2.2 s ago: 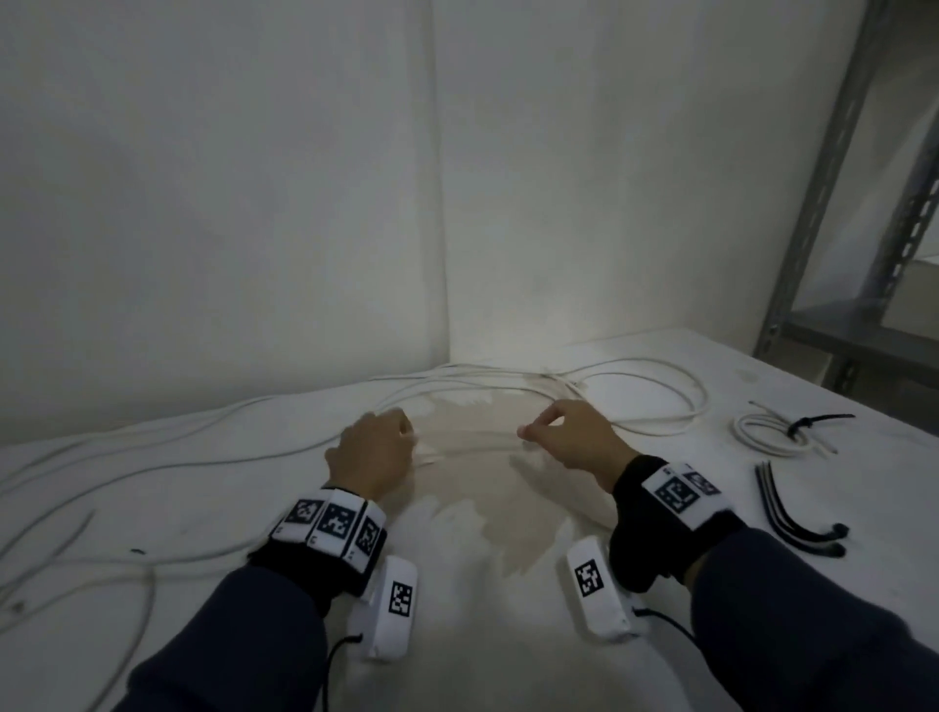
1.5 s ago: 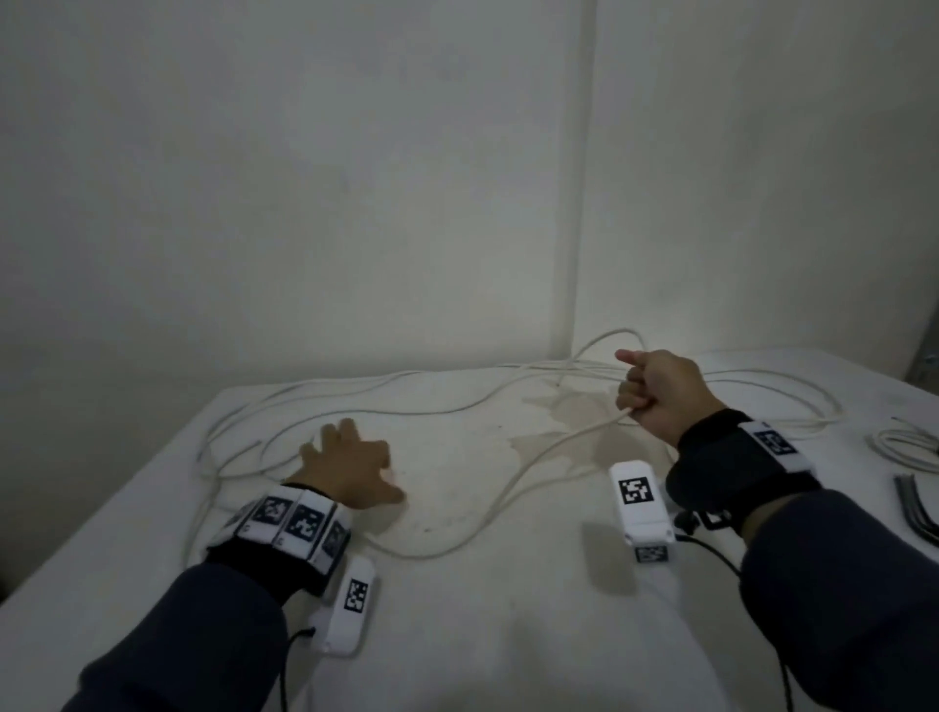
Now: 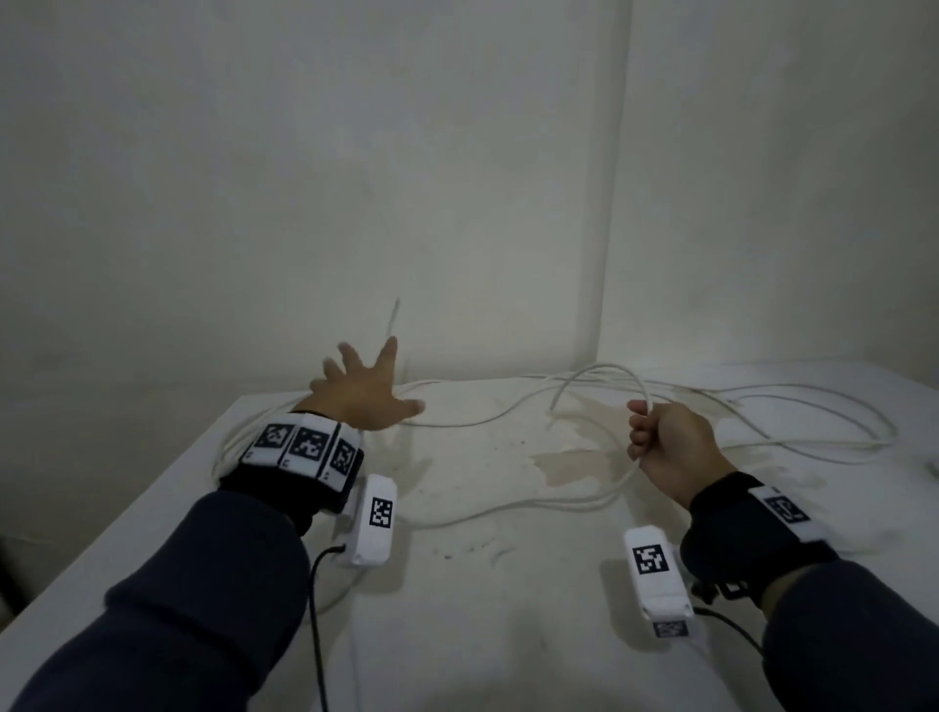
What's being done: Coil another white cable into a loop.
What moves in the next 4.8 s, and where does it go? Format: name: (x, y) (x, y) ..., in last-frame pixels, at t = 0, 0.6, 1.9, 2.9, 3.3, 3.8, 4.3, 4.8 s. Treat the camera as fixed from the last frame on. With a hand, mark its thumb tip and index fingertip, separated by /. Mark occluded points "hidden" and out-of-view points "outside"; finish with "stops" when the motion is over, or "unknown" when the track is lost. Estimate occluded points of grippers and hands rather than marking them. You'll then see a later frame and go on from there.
white cable: (536, 502) (537, 479) (485, 549) (496, 520) (488, 504) (513, 480) (502, 502) (494, 518)
left hand: (416, 401)/(389, 345) (480, 446)/(491, 449) (485, 474)/(485, 470) (501, 497)/(488, 491) (499, 487)/(497, 487) (482, 462)/(488, 463) (469, 455)/(467, 431) (474, 446)/(483, 459)
right hand: (643, 425)/(628, 410) (609, 434)/(600, 430) (488, 489)/(494, 455) (517, 451)/(516, 441) (512, 437)/(489, 453) (574, 431)/(557, 454) (556, 441)/(542, 450) (514, 453)/(511, 476)

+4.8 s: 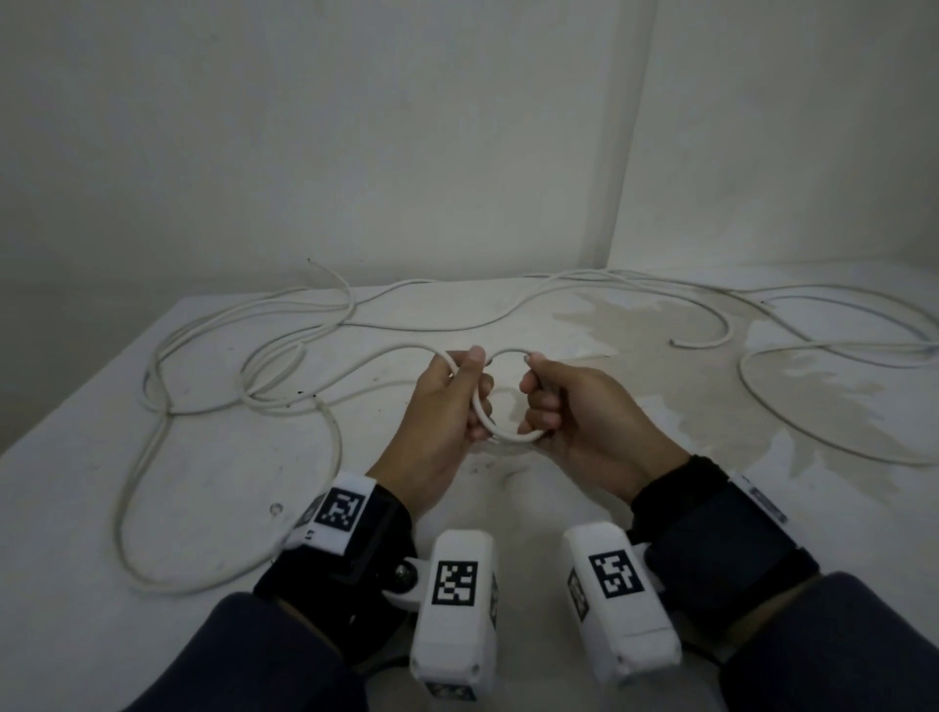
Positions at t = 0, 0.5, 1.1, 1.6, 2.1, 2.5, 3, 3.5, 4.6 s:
white cable: (503, 433) (507, 416) (521, 461) (520, 451) (524, 428) (519, 434) (523, 379) (515, 404) (509, 418)
left hand: (477, 345)/(488, 362) (422, 369)/(431, 374) (501, 355)/(523, 351) (523, 299)/(517, 388) (540, 331)/(526, 388) (519, 321)/(496, 339) (470, 336)/(475, 366) (479, 335)/(474, 313) (491, 351)/(516, 351)
right hand: (527, 354)/(526, 382) (553, 338)/(570, 350) (516, 371)/(540, 391) (541, 385)/(502, 331) (527, 376)/(517, 336) (525, 384)/(531, 386) (583, 302)/(571, 319) (557, 329)/(544, 352) (555, 330)/(553, 332)

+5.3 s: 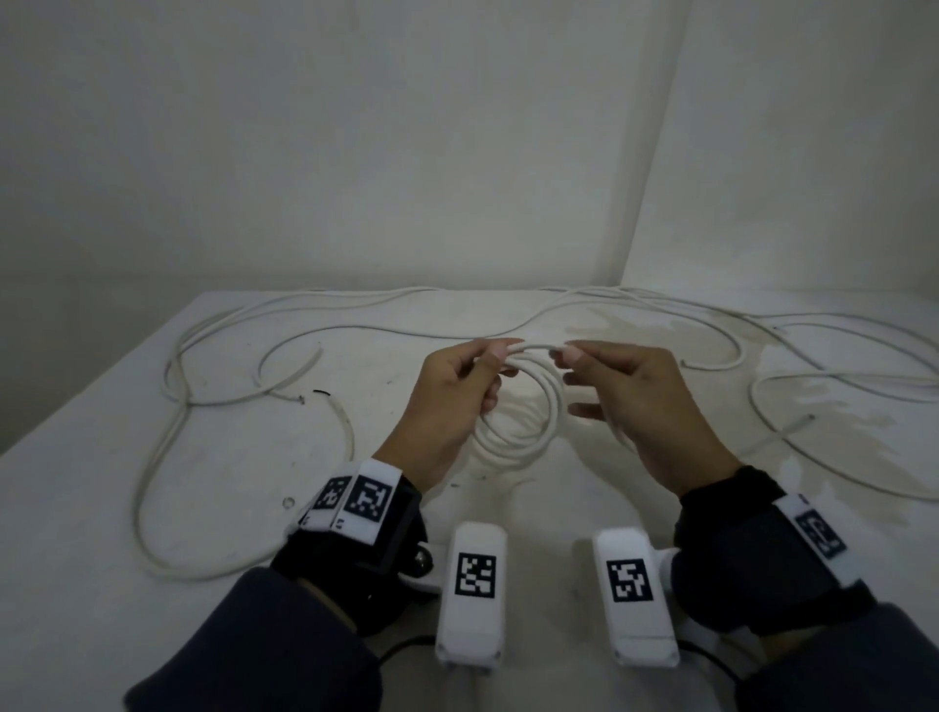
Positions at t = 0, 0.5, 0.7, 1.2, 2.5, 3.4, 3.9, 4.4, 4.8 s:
white cable: (518, 411) (508, 398) (520, 395) (602, 341) (534, 382) (520, 394) (515, 403) (518, 411) (501, 414)
left hand: (496, 347)/(521, 344) (468, 346)/(494, 364) (484, 344)/(510, 352) (546, 392)/(555, 371) (488, 355)/(523, 370) (496, 346)/(527, 330) (498, 347)/(512, 352) (507, 352)/(507, 363) (491, 356)/(489, 366)
right hand: (562, 349)/(548, 350) (531, 360)/(495, 373) (546, 338)/(535, 373) (656, 313)/(638, 337) (573, 342)/(563, 372) (547, 351)/(547, 383) (528, 357)/(500, 355) (552, 354)/(534, 365) (531, 404)/(531, 387)

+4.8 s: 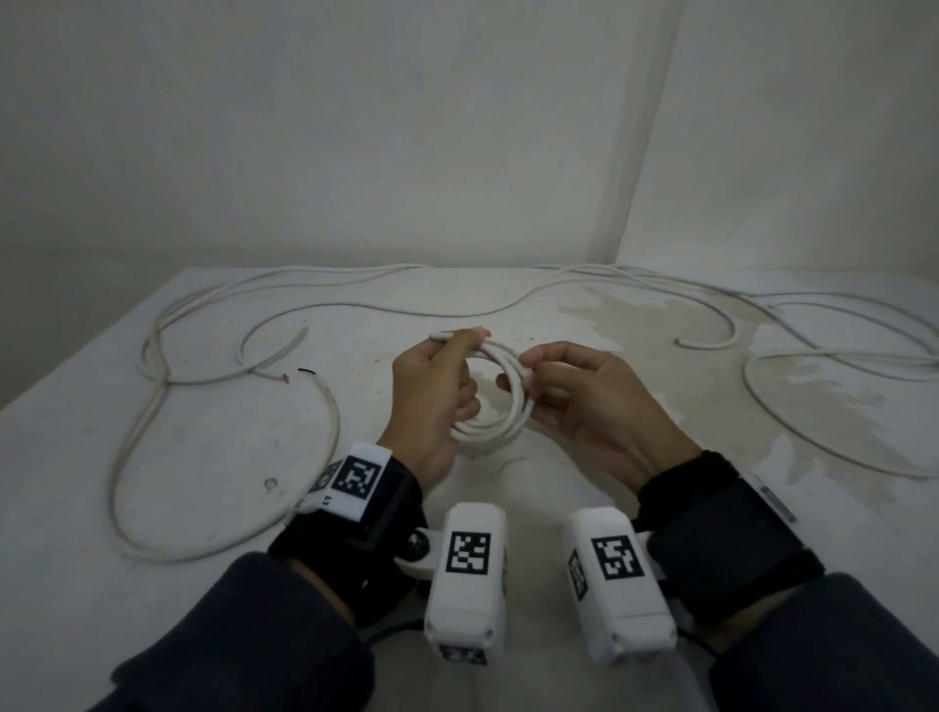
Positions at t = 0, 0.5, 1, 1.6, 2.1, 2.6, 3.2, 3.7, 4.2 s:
white cable: (491, 393) (504, 400) (526, 400) (546, 399) (540, 400) (549, 394) (542, 407) (523, 404) (544, 407)
left hand: (481, 334)/(479, 344) (494, 338)/(487, 347) (494, 366)/(494, 353) (522, 367)/(517, 361) (514, 357)/(510, 367) (510, 367)/(526, 369) (510, 377)/(538, 376) (490, 358)/(514, 360) (510, 343)/(532, 360)
right hand: (522, 383)/(522, 365) (512, 380)/(539, 383) (541, 364)/(525, 348) (555, 364)/(550, 343) (548, 354)/(544, 338) (554, 352)/(552, 331) (541, 364)/(536, 348) (539, 358)/(560, 368) (554, 368)/(574, 376)

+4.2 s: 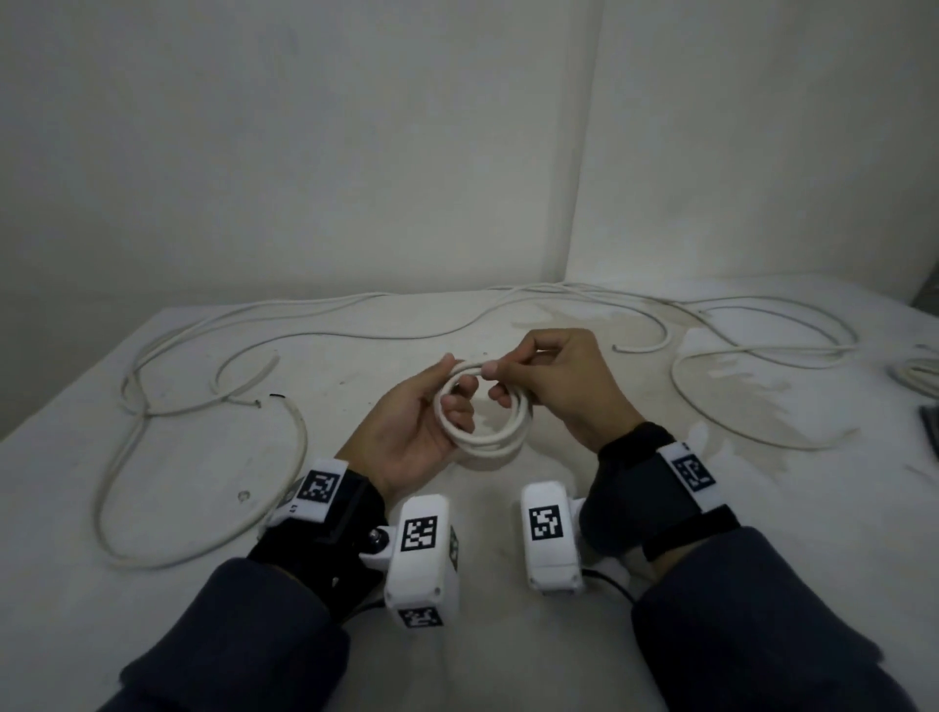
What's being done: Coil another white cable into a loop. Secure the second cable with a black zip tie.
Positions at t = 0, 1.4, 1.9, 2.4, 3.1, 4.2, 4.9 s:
white cable: (484, 410) (626, 432) (623, 433) (609, 421) (460, 413) (467, 427) (473, 427)
black zip tie: hidden outside outside (797, 348) (490, 355) (478, 364) (481, 379)
left hand: (452, 356)/(470, 369) (611, 384)/(609, 386) (609, 385)/(610, 387) (591, 374)/(594, 374) (444, 366)/(449, 367) (456, 370)/(469, 375) (464, 359)/(479, 379)
right hand: (490, 375)/(509, 382) (931, 444)/outside (933, 439)/outside (777, 352)/(780, 350) (474, 360)/(476, 360) (470, 378)/(466, 370) (475, 351)/(464, 339)

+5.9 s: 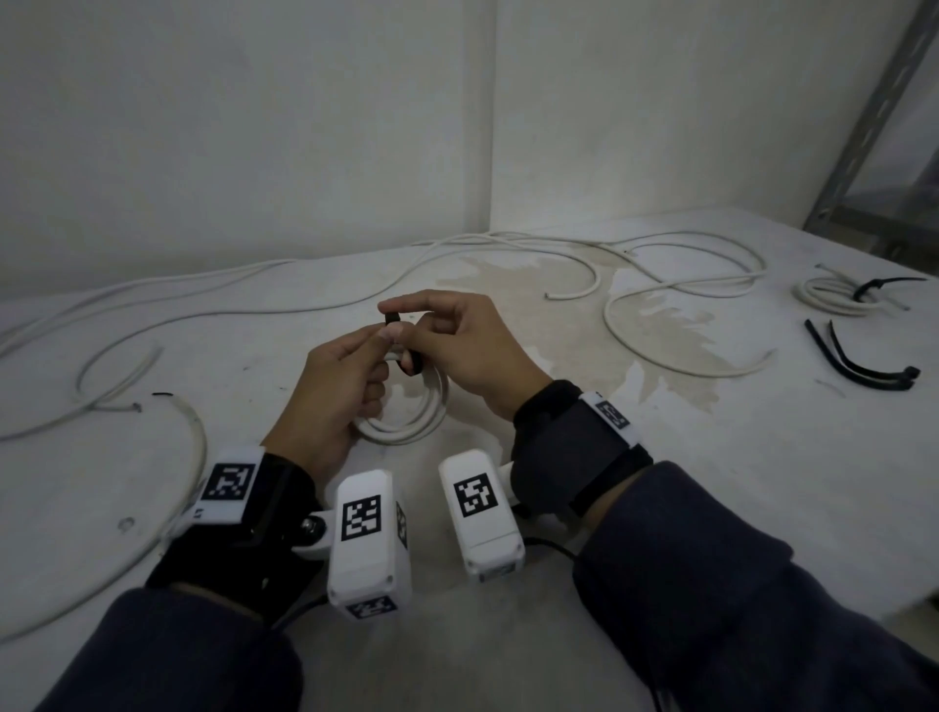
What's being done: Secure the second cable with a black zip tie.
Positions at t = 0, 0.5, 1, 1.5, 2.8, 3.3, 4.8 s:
white cable: (403, 399) (403, 400) (404, 400) (404, 400) (418, 415) (426, 413) (431, 408)
black zip tie: (406, 346) (405, 349) (403, 348) (414, 360) (429, 345) (410, 350) (429, 300)
left hand: (391, 327)/(411, 338) (392, 331)/(411, 330) (394, 329)/(412, 330) (394, 328)/(414, 324) (415, 347)/(448, 363) (409, 349)/(424, 366) (424, 333)/(427, 353)
right hand: (393, 325)/(384, 310) (390, 333)/(382, 310) (393, 332)/(385, 312) (396, 331)/(390, 319) (432, 300)/(439, 312) (396, 320)/(406, 331) (422, 312)/(424, 324)

